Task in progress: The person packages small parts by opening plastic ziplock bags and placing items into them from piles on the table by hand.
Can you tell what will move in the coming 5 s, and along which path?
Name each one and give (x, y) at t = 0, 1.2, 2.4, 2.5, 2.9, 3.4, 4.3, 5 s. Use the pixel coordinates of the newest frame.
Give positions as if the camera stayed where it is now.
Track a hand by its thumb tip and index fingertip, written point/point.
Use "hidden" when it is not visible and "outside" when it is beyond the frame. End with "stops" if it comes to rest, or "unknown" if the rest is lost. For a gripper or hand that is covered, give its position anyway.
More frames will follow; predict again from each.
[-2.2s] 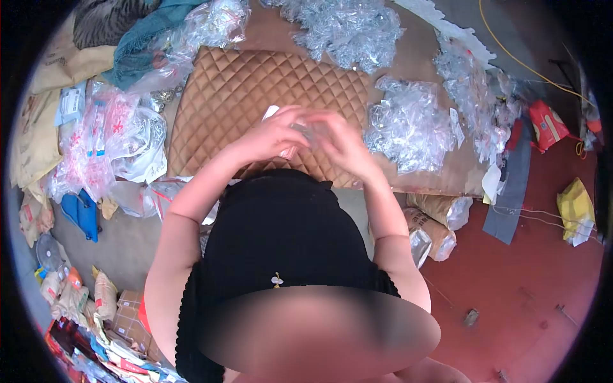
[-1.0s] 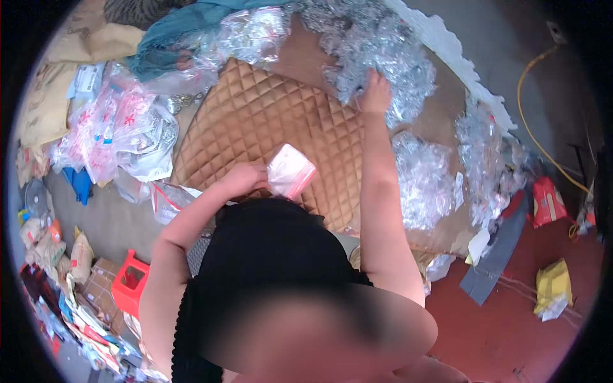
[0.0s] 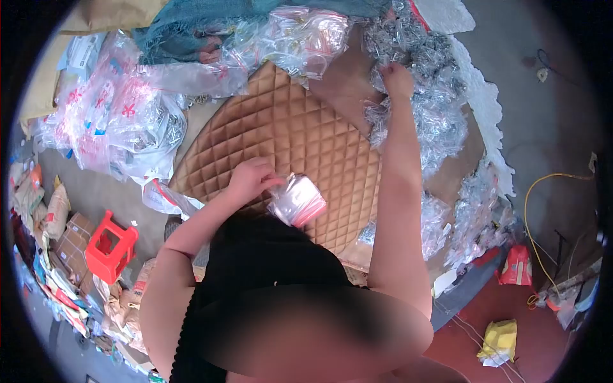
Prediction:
small clear ziplock bag: (284, 189) (313, 186) (319, 244) (317, 251) (323, 258) (339, 248) hidden hidden
small packet of metal parts: (387, 69) (334, 188) (324, 247) (319, 254) (324, 259) (331, 248) hidden hidden
teal woven sack: (201, 21) (201, 21) (201, 21) (201, 21) (201, 21) (201, 21) (201, 21) outside
left hand: (278, 184)/(276, 179) (292, 189)/(302, 187) (307, 253)/(315, 253) (306, 257)/(313, 258) (313, 267)/(321, 269) (320, 252)/(330, 252) (177, 53)/(134, 27) (154, 73)/(157, 58)
right hand: (381, 71)/(390, 74) (325, 189)/(328, 181) (326, 250)/(334, 240) (319, 255)/(320, 246) (326, 257)/(334, 253) (351, 263)/(350, 256) (366, 64)/(416, 38) unknown

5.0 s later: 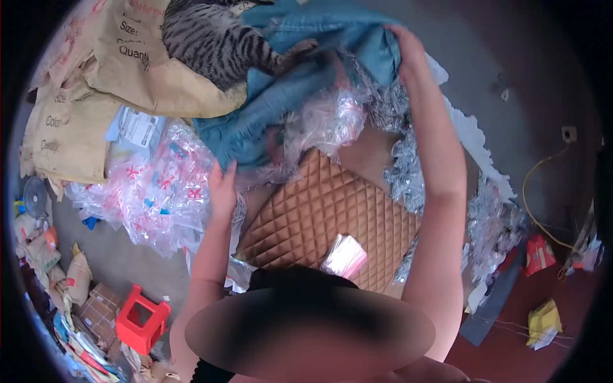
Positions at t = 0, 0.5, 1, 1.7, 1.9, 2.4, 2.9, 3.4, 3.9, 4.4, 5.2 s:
teal woven sack: (302, 72) (309, 114) (348, 59) (298, 55) (291, 60) (314, 62) (312, 76) (338, 68) (311, 60) (346, 69) (322, 69)
left hand: (231, 164)/(230, 150) (220, 117)/(225, 103) (218, 53)/(224, 41) (194, 76)/(201, 63) (190, 83)/(194, 69) (219, 107)/(220, 90) (276, 119)/(249, 87) (298, 105)/(318, 78) (265, 48)/(261, 38) (320, 95)/(309, 89) (269, 56)/(263, 66)
right hand: (383, 21)/(374, 24) (371, 53)/(353, 58) (342, 102)/(364, 78) (401, 22)/(394, 23) (407, 24)/(406, 22) (321, 113)/(330, 94) (315, 77)/(324, 61) (306, 90)/(309, 73) (345, 143)/(337, 125) (296, 125)/(303, 103) (357, 148)/(349, 138)

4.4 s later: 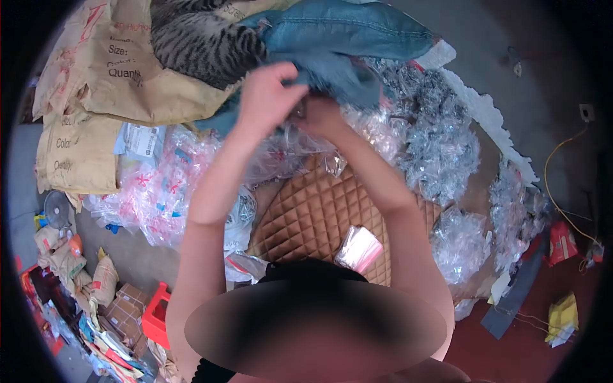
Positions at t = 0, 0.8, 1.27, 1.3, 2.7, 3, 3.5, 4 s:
teal woven sack: (326, 56) (294, 59) (288, 54) (289, 53) (286, 79) (277, 83) (282, 82) (308, 73)
bunch of clear bags with brass parts: (284, 97) (284, 97) (284, 97) (284, 97) hidden hidden hidden (306, 114)
left hand: (303, 87)/(293, 82) (243, 57)/(238, 68) (209, 37)/(216, 29) (205, 39)/(212, 31) (269, 89)/(253, 104) (308, 139)/(298, 139) (305, 146)/(298, 144) (240, 47)/(249, 43)
right hand: (294, 119)/(299, 95) (361, 137)/(353, 127) (346, 89)/(378, 63) (343, 79)/(378, 54) (290, 166)/(288, 156) (308, 94)/(310, 86) (322, 98)/(324, 86) (323, 120)/(317, 101)

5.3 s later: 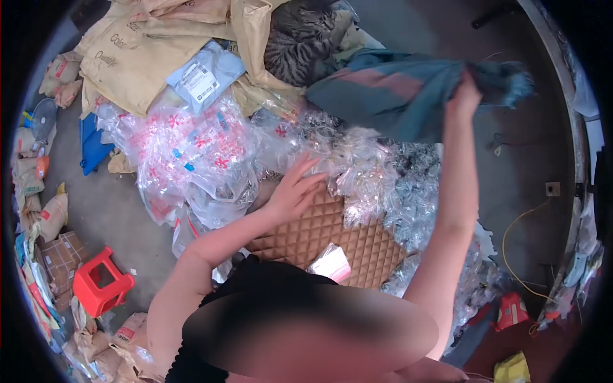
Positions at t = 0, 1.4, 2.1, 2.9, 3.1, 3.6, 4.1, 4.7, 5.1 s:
stack of red-edged ziplock bags: (330, 265) (330, 265) (330, 265) (330, 265) (330, 265) (330, 265) (331, 264) (313, 246) (324, 247)
teal woven sack: (407, 94) (220, 352) (143, 248) (173, 226) (155, 228) (192, 239) (199, 236) stops
left hand: (314, 191)/(325, 175) (221, 369)/outside (145, 277)/(140, 273) (167, 237)/(178, 245) (151, 241)/(164, 240) (218, 244)/(209, 234) (313, 269)/(320, 252) (300, 261)/(314, 243) (313, 255)/(326, 243)
right hand: (462, 66)/(465, 64) outside (220, 278)/(205, 267) (384, 292)/(384, 285) (393, 291)/(394, 283) (358, 292)/(365, 280) (329, 269)/(342, 265) (359, 245)/(364, 239) (415, 195)/(425, 187)

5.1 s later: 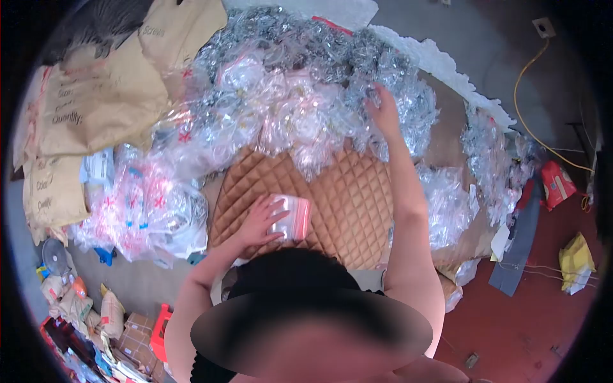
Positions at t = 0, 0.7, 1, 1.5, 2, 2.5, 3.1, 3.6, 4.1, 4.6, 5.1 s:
heap of packets of grey screws: (306, 46) (315, 46) (315, 48) (256, 35) (254, 39) (261, 40) (289, 48) (295, 62) (291, 61) (285, 58) (266, 67)
left hand: (281, 233)/(287, 214) (273, 201)/(279, 182) (273, 198)/(279, 180) (273, 199)/(278, 181) (271, 197)/(278, 180) stops
right hand: (366, 102)/(374, 85) (359, 45)/(373, 42) (351, 75)/(357, 63) (238, 17)/(233, 5) (232, 31)/(235, 19) (273, 58)/(272, 52) (269, 35)/(278, 24) (295, 76)/(303, 66) (204, 44)/(224, 32) (236, 60)/(246, 53) (235, 51)/(237, 42)

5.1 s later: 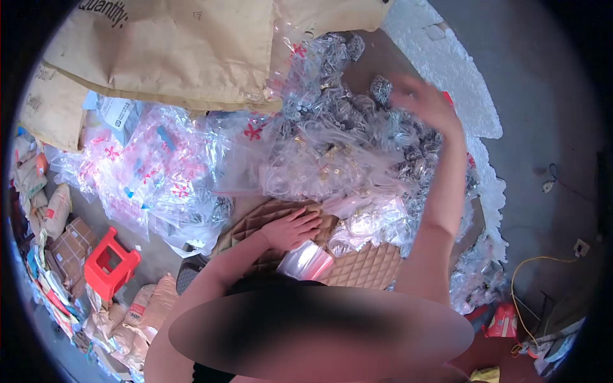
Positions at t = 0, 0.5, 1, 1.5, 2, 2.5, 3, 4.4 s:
clear plastic bag with red print: (259, 129) (263, 124) (261, 129) (266, 119) (254, 139) (194, 205) (160, 168) (174, 210)
left hand: (304, 241)/(318, 230) (304, 240)/(318, 229) (303, 241)/(317, 232) (302, 242)/(315, 231) (304, 245)/(318, 235) (174, 223)/(171, 204) (167, 164)/(156, 141) (290, 290)/(288, 288)
right hand: (391, 99)/(393, 82) (326, 64)/(337, 49) (326, 148)/(324, 143) (314, 76)/(319, 66) (271, 143)/(269, 127) (254, 296)/(234, 291) (330, 301)/(331, 292) (344, 253)/(354, 247)

